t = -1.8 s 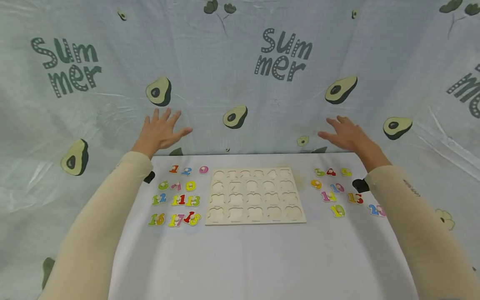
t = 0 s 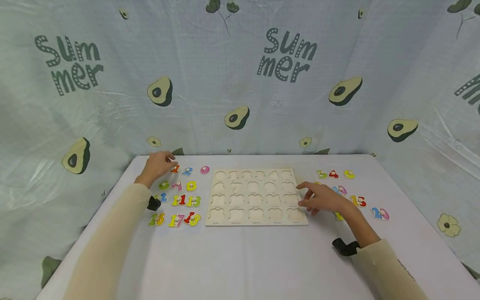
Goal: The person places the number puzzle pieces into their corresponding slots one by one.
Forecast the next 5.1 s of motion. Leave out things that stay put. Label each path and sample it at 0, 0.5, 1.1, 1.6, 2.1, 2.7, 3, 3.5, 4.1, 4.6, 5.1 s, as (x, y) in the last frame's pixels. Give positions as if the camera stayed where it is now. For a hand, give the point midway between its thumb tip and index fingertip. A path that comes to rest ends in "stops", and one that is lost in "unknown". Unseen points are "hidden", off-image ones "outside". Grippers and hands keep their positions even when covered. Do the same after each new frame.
orange number 1 puzzle piece: (175, 169) (176, 168) (176, 168) (176, 168) (181, 163) (204, 163) (213, 164) (222, 168) (234, 171) (234, 175) (234, 175)
left hand: (173, 162) (173, 165) (174, 167) (172, 166) (177, 162) (201, 163) (210, 164) (220, 167) (231, 170) (231, 172) (232, 174)

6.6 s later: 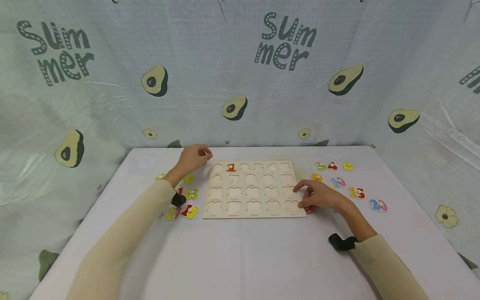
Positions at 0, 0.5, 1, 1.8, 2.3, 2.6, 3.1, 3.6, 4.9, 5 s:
pink number 0 puzzle piece: (201, 162) (201, 162) (201, 162) (203, 163) (203, 162) (203, 160) (209, 156) (219, 158) (219, 168) (218, 168)
left hand: (208, 155) (185, 155) (180, 159) (201, 161) (201, 161) (200, 159) (206, 156) (215, 158) (215, 168) (215, 168)

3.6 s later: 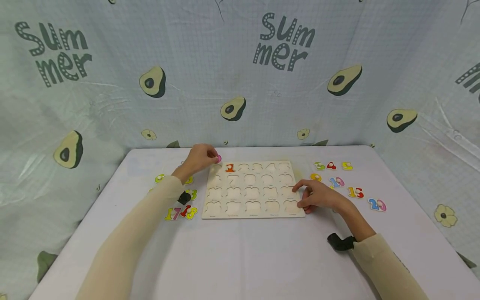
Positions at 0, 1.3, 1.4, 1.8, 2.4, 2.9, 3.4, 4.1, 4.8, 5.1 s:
pink number 0 puzzle piece: (217, 158) (218, 168) stops
blue number 2 puzzle piece: (184, 165) (184, 165) (184, 165) (184, 165) (184, 165) (184, 165) (185, 165) (185, 165) (189, 159) (193, 157)
left hand: (214, 158) (214, 168) (214, 168) (216, 168) (194, 154) (181, 159) (181, 164) (182, 163) (186, 157) (190, 156)

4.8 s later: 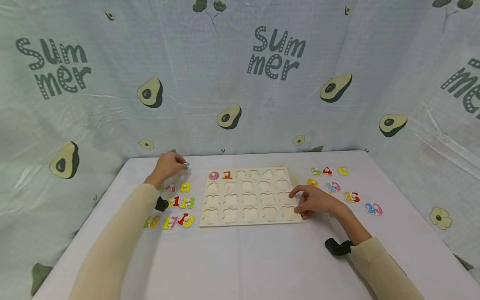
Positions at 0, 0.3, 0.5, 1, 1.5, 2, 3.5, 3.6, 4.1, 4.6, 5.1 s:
blue number 2 puzzle piece: (186, 167) (190, 164) (193, 163) (204, 162) (216, 162) (228, 166) (242, 174) stops
left hand: (184, 165) (187, 163) (190, 162) (200, 161) (213, 162) (224, 166) (239, 172) stops

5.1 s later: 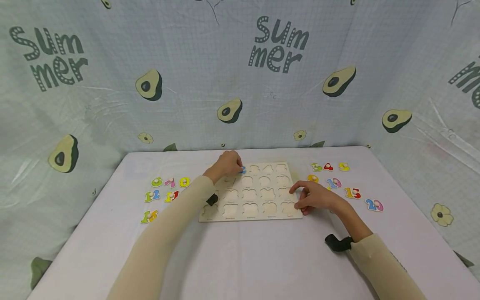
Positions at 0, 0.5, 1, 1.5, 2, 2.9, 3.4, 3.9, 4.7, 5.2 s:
left hand: (239, 169) (239, 168) (239, 163) (229, 162) (212, 175) (207, 201) (204, 203) (204, 205) stops
right hand: (289, 199) (289, 200) (289, 200) (289, 200) (288, 201) (289, 201) (290, 198) (304, 169) (313, 166) (312, 167)

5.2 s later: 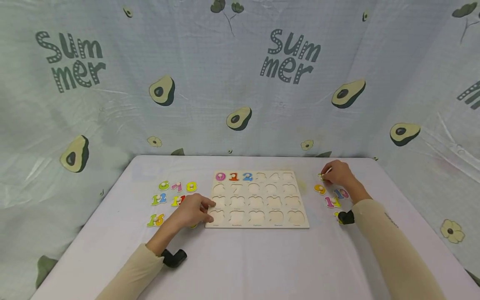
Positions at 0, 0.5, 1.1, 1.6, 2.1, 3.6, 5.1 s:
green number 3 puzzle piece: (323, 176) (322, 176) (318, 168) (300, 161) (277, 164) (260, 176) (261, 177)
right hand: (319, 176) (320, 175) (315, 167) (297, 161) (274, 163) (258, 175) (258, 177)

